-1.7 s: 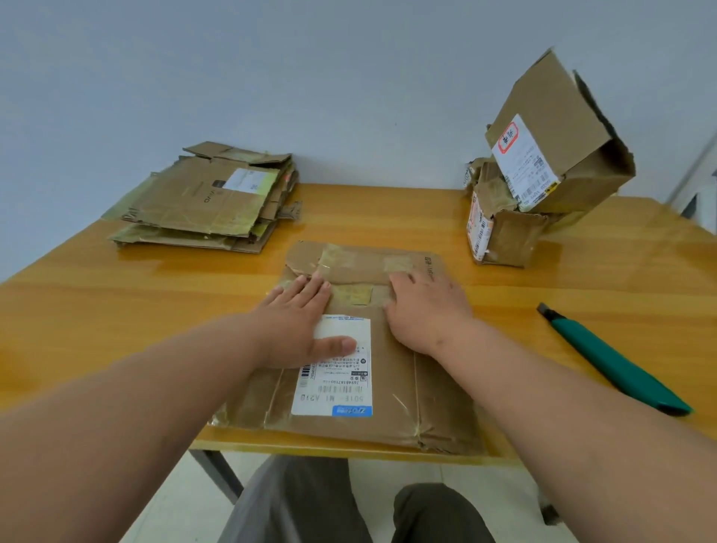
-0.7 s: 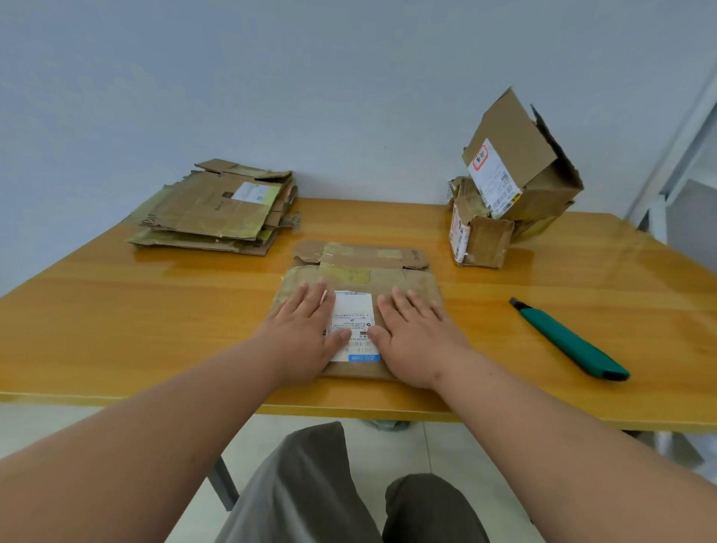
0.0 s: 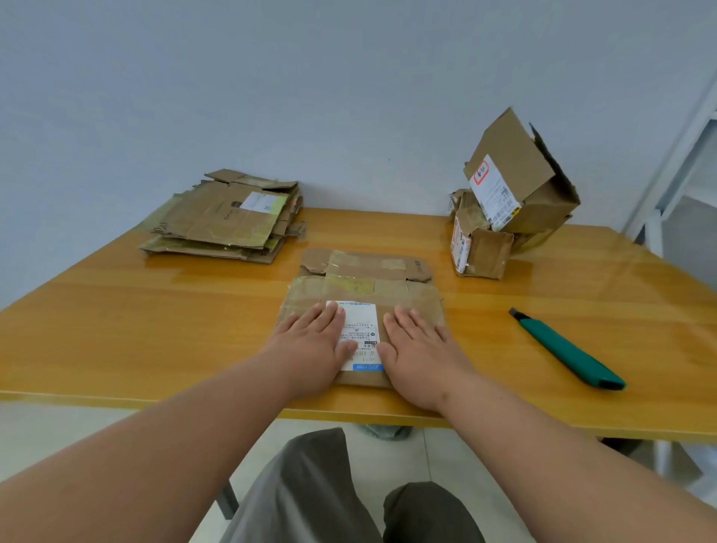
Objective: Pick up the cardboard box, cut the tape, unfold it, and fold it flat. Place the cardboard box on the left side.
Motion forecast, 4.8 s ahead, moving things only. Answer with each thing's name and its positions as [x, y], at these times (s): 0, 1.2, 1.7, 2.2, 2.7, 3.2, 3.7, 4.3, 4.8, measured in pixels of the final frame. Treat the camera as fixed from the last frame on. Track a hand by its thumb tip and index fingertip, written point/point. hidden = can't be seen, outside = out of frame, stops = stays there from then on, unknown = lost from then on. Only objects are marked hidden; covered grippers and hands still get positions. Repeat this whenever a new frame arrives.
flattened cardboard box with blue-and-white label: [362, 316] [367, 281] [333, 200] [250, 159] [230, 201] [231, 211] [236, 214] [222, 190] [227, 191]
cardboard box with red-stamped label: [520, 180] [520, 180] [520, 180] [520, 180] [520, 180] [520, 180] [520, 180] [520, 180] [502, 176]
left hand: [355, 340]/[343, 304] [328, 313]/[350, 278] [287, 241]/[308, 200] [207, 184]/[223, 158] [207, 230]/[202, 206] [219, 220]/[213, 206] [229, 223]/[217, 209] [290, 204]/[284, 184] [384, 208]/[377, 186]
right hand: [379, 339]/[385, 310] [394, 322]/[385, 286] [377, 243]/[350, 207] [282, 188]/[260, 163] [226, 230]/[228, 210] [221, 227]/[244, 208] [225, 228]/[242, 220] [337, 224]/[332, 218] [506, 193]/[530, 147]

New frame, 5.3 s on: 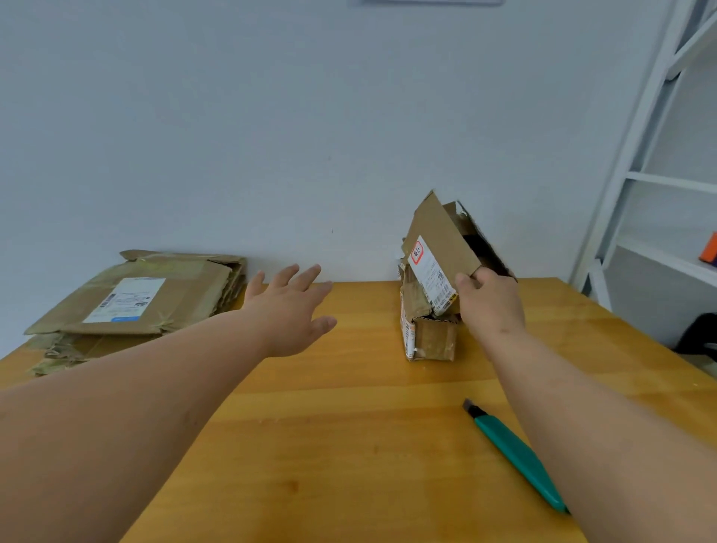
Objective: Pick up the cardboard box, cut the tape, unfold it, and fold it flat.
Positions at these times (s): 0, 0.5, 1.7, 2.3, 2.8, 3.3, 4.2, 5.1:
cardboard box with red-stamped label: [450, 255] [397, 272] [329, 333] [297, 372] [302, 369] [303, 361] [302, 356] [303, 367]
left hand: [334, 314]/[331, 278] [302, 236]/[297, 204] [263, 347]/[262, 353] [248, 347]/[265, 358] [262, 394]/[264, 353] [288, 367]/[258, 328] [242, 316]/[253, 319] [263, 362]/[246, 314]
right hand: [464, 272]/[461, 288] [464, 262]/[460, 289] [389, 345]/[388, 311] [380, 332]/[365, 315] [333, 389]/[332, 359] [286, 363]/[328, 335] [343, 351]/[334, 351] [339, 358]/[336, 364]

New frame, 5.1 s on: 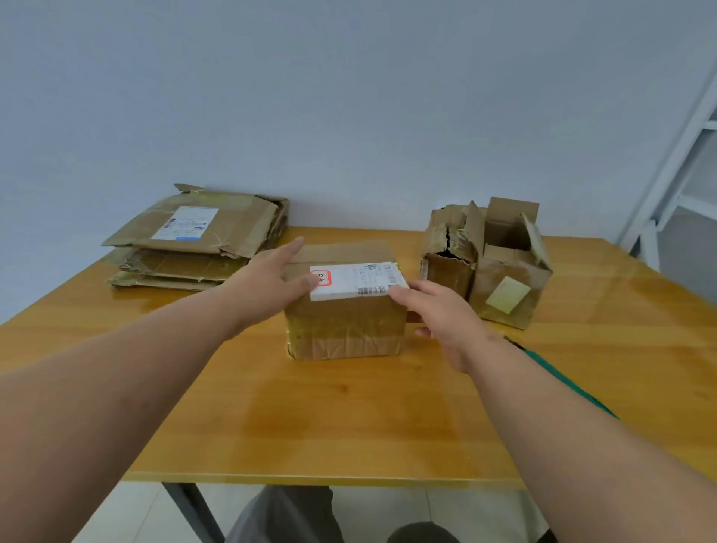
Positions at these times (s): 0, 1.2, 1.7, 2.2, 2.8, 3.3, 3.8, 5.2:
green utility knife: [562, 378] [461, 340] [459, 329] [461, 332] [464, 324] [456, 324] [455, 341] [460, 332]
left hand: [322, 278]/[304, 236] [371, 285]/[379, 263] stops
right hand: [392, 280]/[387, 288] [451, 335]/[440, 341] [448, 316]/[434, 323] [431, 323]/[440, 342] [437, 317]/[442, 329] [427, 318]/[434, 331] [426, 336]/[433, 348] [427, 328]/[435, 340]

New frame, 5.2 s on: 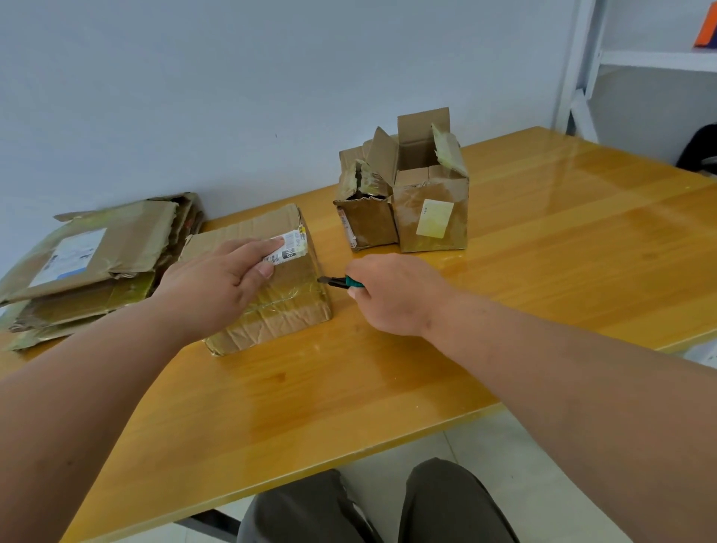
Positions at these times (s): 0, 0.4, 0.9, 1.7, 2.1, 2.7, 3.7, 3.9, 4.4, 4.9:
green utility knife: [348, 283] [350, 288] [350, 290] [348, 293] [357, 305] [352, 283] [346, 303] [345, 305] [349, 300] [384, 330]
left hand: [269, 260]/[283, 232] [268, 260]/[282, 235] [270, 261]/[283, 235] [271, 262]/[284, 239] [269, 261]/[283, 238] [268, 262]/[281, 236] [270, 261]/[284, 238] [271, 262]/[284, 239] [271, 263]/[285, 237] [255, 265]/[260, 241]
right hand: [351, 283]/[360, 293] [354, 289]/[362, 297] [355, 293]/[359, 295] [361, 295]/[367, 305] [374, 306]/[380, 317] [358, 283]/[366, 296] [362, 307]/[364, 318] [365, 315]/[365, 328] [361, 303]/[366, 315] [348, 289]/[342, 286]

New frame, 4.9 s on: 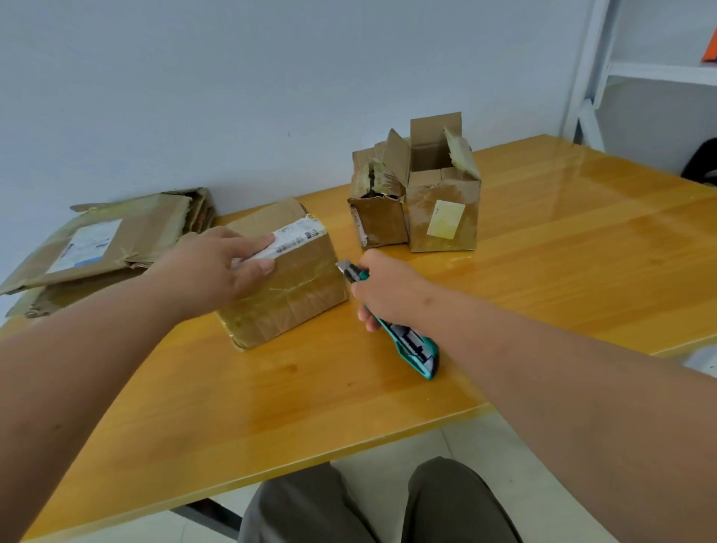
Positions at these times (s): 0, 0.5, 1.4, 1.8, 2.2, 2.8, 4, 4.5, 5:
cardboard box with red-stamped label: [276, 272] [285, 275] [277, 272] [275, 272] [276, 270] [267, 278] [262, 287] stops
green utility knife: [394, 326] [374, 323] [310, 362] [282, 384] [263, 404] [346, 373] [323, 291] [326, 282] [327, 289]
left hand: [273, 257]/[276, 235] [277, 256]/[279, 240] [265, 261]/[273, 238] [263, 261]/[272, 239] [262, 261]/[271, 239] [215, 300]/[256, 258] [292, 268]/[270, 245] [284, 268]/[276, 243] [285, 268]/[279, 246]
right hand: [360, 285]/[354, 282] [359, 283]/[355, 284] [306, 315]/[295, 321] [275, 337]/[269, 332] [247, 346]/[241, 349] [302, 329]/[299, 333] [331, 295]/[318, 292] [338, 291]/[328, 294] [334, 298]/[332, 309]

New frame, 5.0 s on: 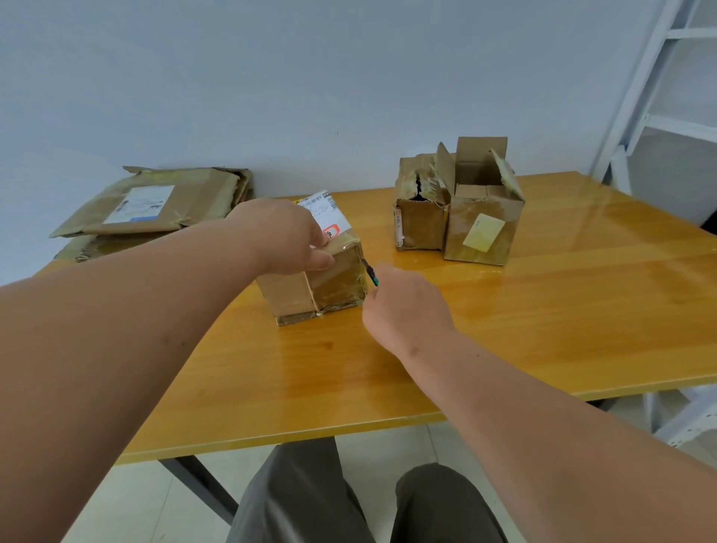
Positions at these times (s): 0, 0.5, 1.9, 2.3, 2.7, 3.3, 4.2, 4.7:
left hand: [336, 251]/[329, 231] [335, 242]/[324, 233] [335, 240]/[328, 230] [336, 240]/[325, 235] [337, 237]/[324, 234] [341, 235]/[323, 235] stops
right hand: [377, 287]/[376, 295] [378, 284]/[374, 293] [382, 286]/[376, 292] [377, 293]/[371, 297] [388, 297]/[381, 303] [381, 286]/[375, 290] [384, 303]/[374, 306] [379, 310]/[373, 318]

